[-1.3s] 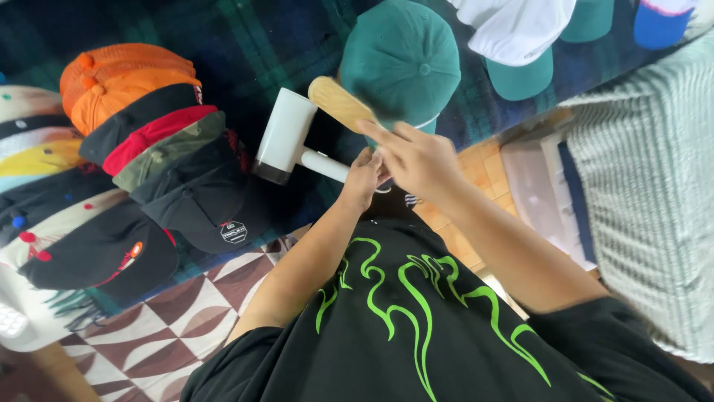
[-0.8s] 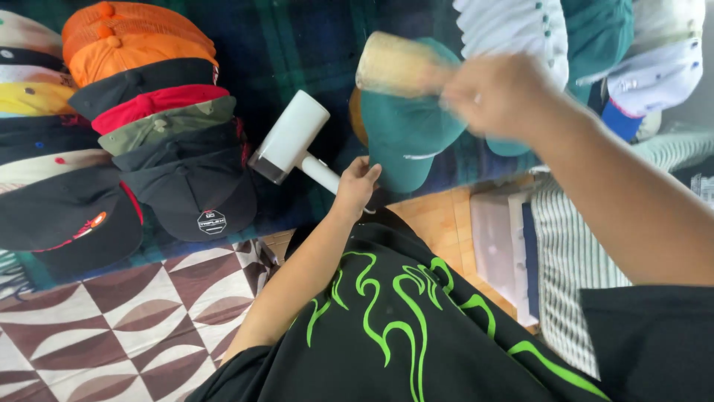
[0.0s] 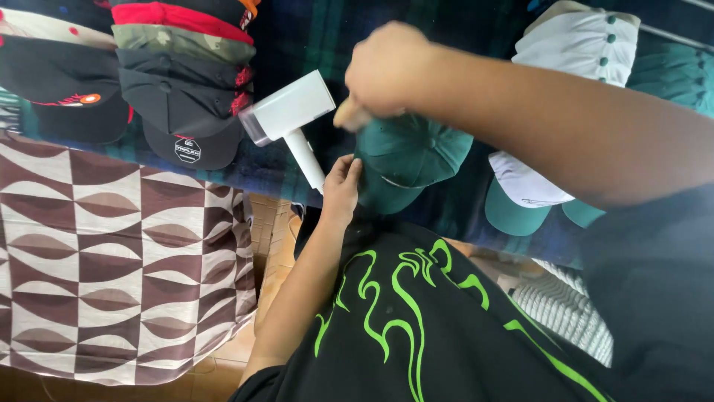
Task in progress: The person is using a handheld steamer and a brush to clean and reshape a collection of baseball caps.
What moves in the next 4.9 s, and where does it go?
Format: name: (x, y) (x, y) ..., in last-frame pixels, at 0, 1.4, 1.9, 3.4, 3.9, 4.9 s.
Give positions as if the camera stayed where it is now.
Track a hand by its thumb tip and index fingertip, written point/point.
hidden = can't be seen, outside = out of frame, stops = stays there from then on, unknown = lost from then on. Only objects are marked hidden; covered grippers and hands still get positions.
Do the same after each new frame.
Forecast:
wooden bristle brush: (350, 114) (514, 134) (498, 76) (505, 99) (480, 81) (465, 169)
left hand: (357, 160)/(362, 159) (398, 95)/(396, 76) (394, 94)/(393, 79) (382, 98)/(388, 81) (354, 144)/(354, 126) (355, 178)/(356, 174)
right hand: (383, 103)/(382, 99) (490, 168)/(497, 144) (490, 110)/(482, 82) (490, 132)/(483, 119) (478, 117)/(474, 103) (459, 184)/(464, 180)

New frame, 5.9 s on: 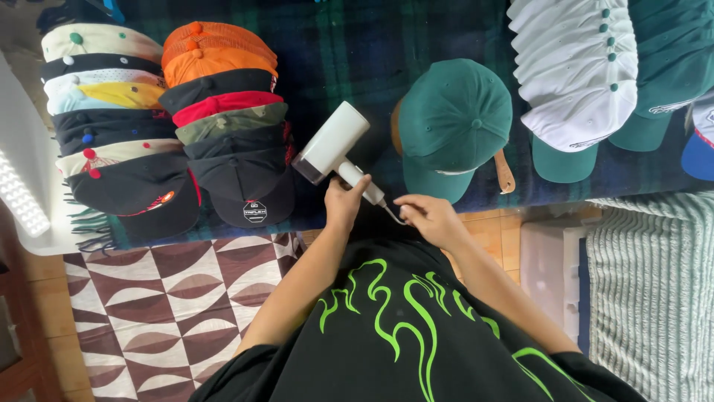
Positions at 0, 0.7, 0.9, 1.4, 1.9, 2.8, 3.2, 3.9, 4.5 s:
white handheld steamer: (334, 145) (432, 146) (475, 169) (549, 179) (561, 88) (529, 31) (515, 34) (474, 66) (484, 65)
left hand: (369, 177)/(346, 180) (410, 200)/(393, 176) (444, 221)/(433, 189) (436, 171)/(442, 161) (468, 99)/(470, 75) (449, 95)/(448, 69) (438, 98)/(428, 75) (413, 107)/(418, 87) (410, 107)/(414, 88)
right hand: (406, 208)/(397, 202) (395, 212)/(414, 162) (432, 188)/(447, 169) (518, 196)/(516, 191) (544, 120)/(557, 112) (523, 61)/(539, 48) (512, 65)/(533, 55) (479, 110)/(508, 36) (487, 102)/(502, 65)

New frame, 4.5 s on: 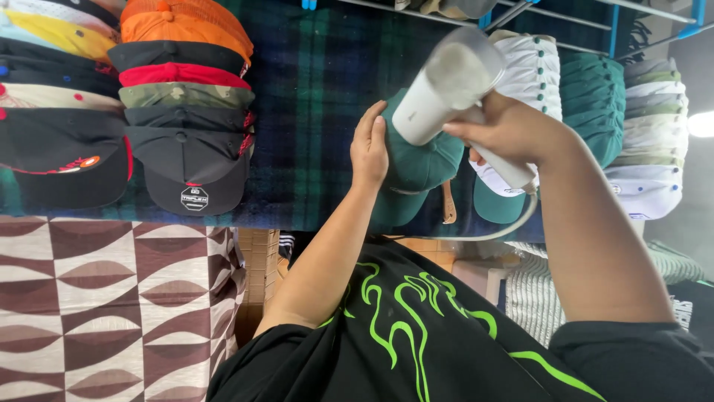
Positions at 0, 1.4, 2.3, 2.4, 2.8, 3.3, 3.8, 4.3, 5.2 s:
white handheld steamer: (448, 92) (510, 149) (512, 165) (513, 172) (503, 141) (487, 192) (473, 209) (433, 216) (341, 161)
left hand: (377, 119)/(383, 104) (376, 118)/(382, 104) (374, 118)/(379, 103) (376, 119)/(378, 105) (378, 127)/(370, 111) (364, 152)/(361, 138) (357, 173)/(364, 168) (355, 171)/(367, 173) (357, 168)/(369, 155)
right hand: (447, 125)/(463, 97) (515, 160)/(493, 164) (503, 187)/(494, 188) (499, 198)/(496, 212) (481, 171)/(481, 179) (454, 210)/(448, 239) (442, 232)/(438, 239) (410, 235)/(408, 245) (331, 207)/(357, 156)

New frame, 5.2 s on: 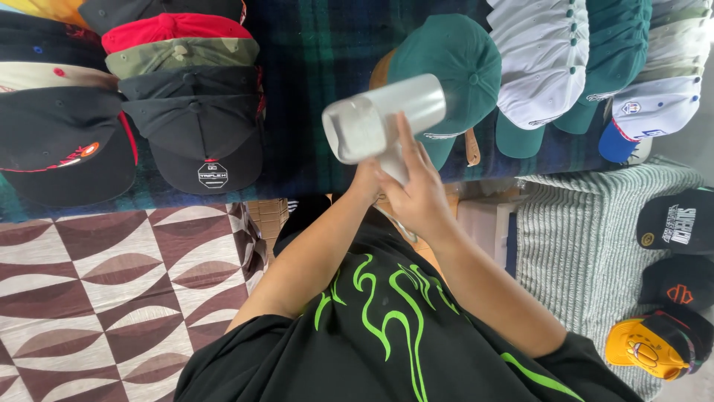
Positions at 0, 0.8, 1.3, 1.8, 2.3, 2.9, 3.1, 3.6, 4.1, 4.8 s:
white handheld steamer: (384, 119) (372, 26) (375, 126) (475, 173) (393, 170) (437, 191) (460, 187) (516, 145) (498, 146) (486, 168)
left hand: (393, 124)/(398, 108) (402, 157)/(399, 154) (387, 143)/(396, 147) (364, 138)/(392, 147) (374, 134)/(398, 148) (380, 153)/(386, 163) (374, 155)/(379, 164) (382, 152)/(388, 162) (380, 155)/(388, 165) (387, 154)/(395, 159)
right hand: (376, 171)/(403, 111) (352, 65)/outside (373, 176)/(385, 120) (432, 219)/(478, 165) (388, 201)/(421, 154) (430, 193)/(437, 173) (443, 188)/(442, 188) (501, 164)/(492, 167) (489, 173)/(480, 153) (472, 183)/(470, 180)

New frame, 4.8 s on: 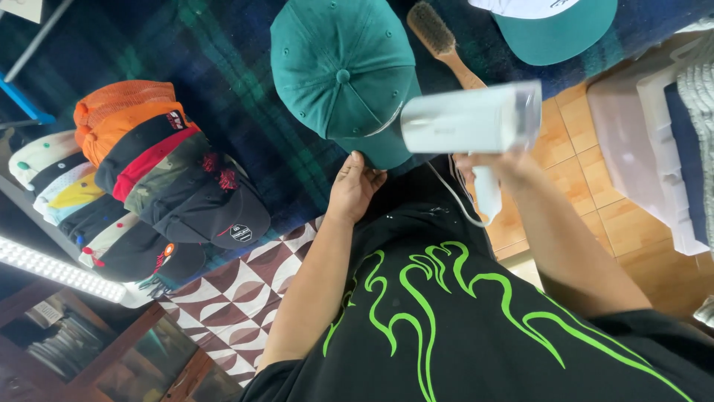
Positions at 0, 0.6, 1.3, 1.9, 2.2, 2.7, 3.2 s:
white handheld steamer: (472, 123) (468, 134) (466, 144) (479, 114) (436, 182) (330, 201) (330, 201)
left hand: (356, 154)/(368, 154) (355, 156)/(364, 162) (357, 156)/(366, 159) (360, 156)/(370, 157) (359, 153)/(372, 148) (329, 163)/(364, 163) (304, 156)/(354, 161)
right hand: (453, 154)/(457, 146) (441, 160)/(451, 158) (441, 166)/(450, 172) (455, 144)/(461, 146) (405, 198)/(421, 204) (355, 239)/(344, 177) (346, 238)/(342, 177)

